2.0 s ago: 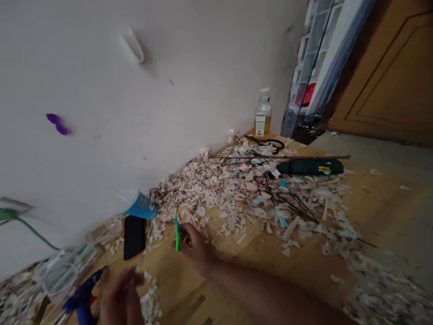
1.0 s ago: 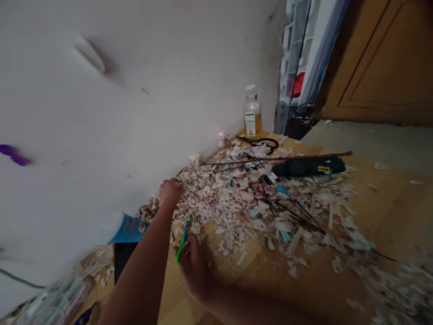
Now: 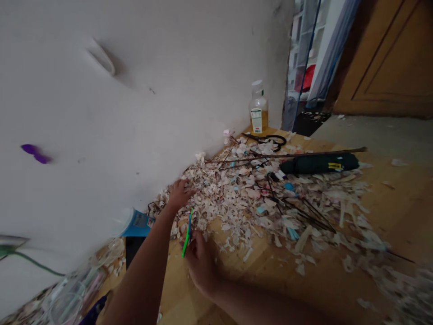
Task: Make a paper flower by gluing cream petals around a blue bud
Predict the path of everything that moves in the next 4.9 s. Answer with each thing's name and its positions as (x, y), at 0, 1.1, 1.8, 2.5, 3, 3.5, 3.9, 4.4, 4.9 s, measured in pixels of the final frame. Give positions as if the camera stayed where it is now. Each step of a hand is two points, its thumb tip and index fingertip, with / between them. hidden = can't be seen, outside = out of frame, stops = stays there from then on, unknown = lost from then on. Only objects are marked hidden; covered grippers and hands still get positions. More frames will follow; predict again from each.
green and blue scissors: hidden (186, 234) (186, 234) (185, 234) (185, 235) (188, 235) (200, 232) (200, 238) (199, 242)
left hand: (193, 191)/(189, 182) (159, 161)/(172, 162) (192, 194)/(190, 189) (192, 184)/(191, 181) (198, 180)/(199, 180) unknown

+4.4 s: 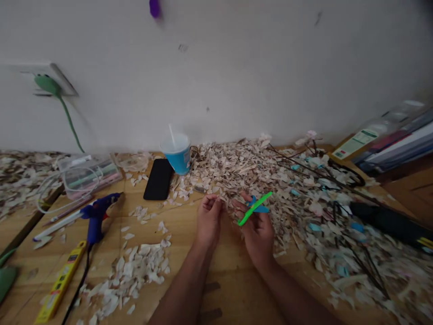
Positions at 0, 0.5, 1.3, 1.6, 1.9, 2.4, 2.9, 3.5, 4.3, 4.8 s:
green and blue scissors: (255, 207) (238, 209) (262, 209) (313, 226) (301, 248) hidden hidden outside outside outside
small cream paper scrap: hidden hidden hidden hidden hidden hidden hidden hidden (252, 243) (239, 227)
left hand: (222, 198)/(219, 199) (239, 207)/(233, 205) (240, 222)/(232, 193) outside outside outside outside outside outside outside
right hand: (239, 213)/(246, 198) (239, 213)/(249, 196) (252, 209)/(266, 198) (260, 212)/(275, 202) (256, 214)/(272, 206) (252, 248)/(255, 229) outside (326, 309)/(311, 303) (257, 244)/(258, 246) (238, 231)/(243, 229)

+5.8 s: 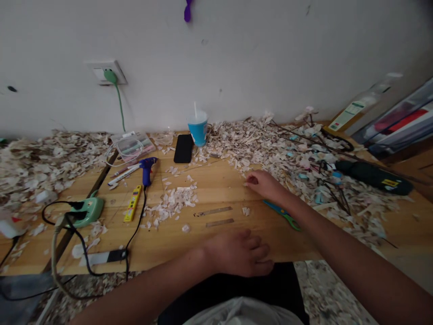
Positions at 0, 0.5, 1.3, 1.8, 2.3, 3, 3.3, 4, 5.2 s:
small cream paper scrap: (244, 181) (242, 182) (246, 212) (252, 253) (248, 274) (244, 268) (242, 265) (247, 271) (253, 279)
left hand: (260, 266)/(269, 265) (259, 264)/(268, 263) (259, 277)/(256, 275) (259, 298)/(256, 297) (249, 296)/(247, 301) (258, 300)/(254, 300) (258, 298)/(255, 299) (264, 307)/(258, 306) (271, 320)/(267, 322)
right hand: (243, 182)/(247, 182) (241, 185)/(244, 186) (249, 211)/(248, 213) (255, 257)/(252, 257) (249, 276)/(251, 276) (245, 267)/(242, 268) (244, 268)/(241, 267) (249, 273)/(246, 273) (252, 278)/(253, 284)

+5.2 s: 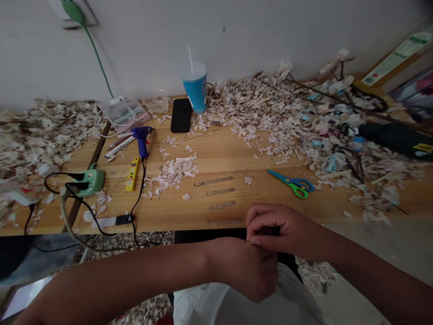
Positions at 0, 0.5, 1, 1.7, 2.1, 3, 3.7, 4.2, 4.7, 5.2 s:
small cream paper scrap: (249, 241) (248, 243) (250, 243) (261, 226) (260, 165) (229, 157) (228, 156) (227, 156) (225, 152) hidden
left hand: (263, 272)/(259, 272) (264, 275)/(259, 276) (275, 284)/(269, 287) outside/(285, 310) (257, 293)/(259, 287) (236, 255)/(242, 253) (236, 255)/(242, 252) (236, 254)/(242, 252) (177, 219)/(205, 200) (175, 155)/(192, 138)
right hand: (248, 241)/(249, 245) (247, 243)/(249, 249) (249, 240)/(254, 247) (261, 222)/(265, 232) (263, 168)/(263, 171) (231, 156)/(233, 158) (236, 157)/(229, 156) (237, 158)/(229, 159) (241, 164)/(237, 162) (205, 249)/(224, 198)

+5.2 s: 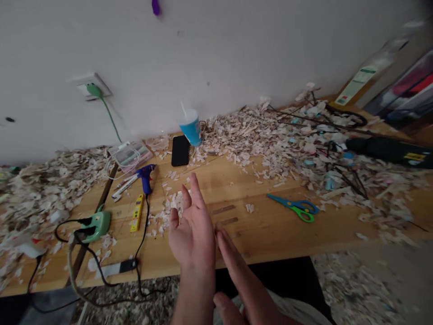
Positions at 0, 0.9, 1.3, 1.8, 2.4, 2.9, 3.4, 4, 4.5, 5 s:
green and blue scissors: (295, 207) (296, 204) (301, 208) (324, 216) (365, 232) (255, 274) (257, 138) (264, 130) (263, 130) (258, 132)
crumpled cream paper piece: (250, 208) (253, 204) (257, 216) (264, 235) hidden hidden hidden hidden hidden hidden
left hand: (176, 201)/(191, 182) (252, 219)/(257, 210) (244, 209)/(253, 201) (203, 248)/(210, 234) (283, 268)/(285, 251) unknown
right hand: (213, 300)/(224, 241) (301, 212)/(293, 202) (311, 220)/(304, 209) unknown

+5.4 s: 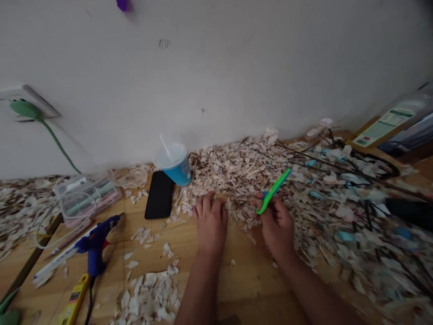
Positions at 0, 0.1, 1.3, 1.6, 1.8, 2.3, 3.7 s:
green and blue scissors: (273, 191) (273, 191) (262, 207) (259, 212) (258, 210) (236, 206) (235, 207)
cream paper petal: hidden hidden (243, 211) (239, 208) (238, 205) (219, 198) (220, 200)
left hand: (221, 206)/(225, 203) (222, 204)/(226, 201) (246, 215)/(244, 199) (242, 210)/(239, 197) (241, 208)/(236, 196) (222, 200)/(212, 189) (225, 200)/(221, 194)
right hand: (259, 201)/(258, 197) (258, 202)/(257, 197) (254, 210)/(262, 194) (250, 214)/(258, 197) (250, 213)/(256, 197) (241, 221)/(242, 203) (242, 219)/(239, 207)

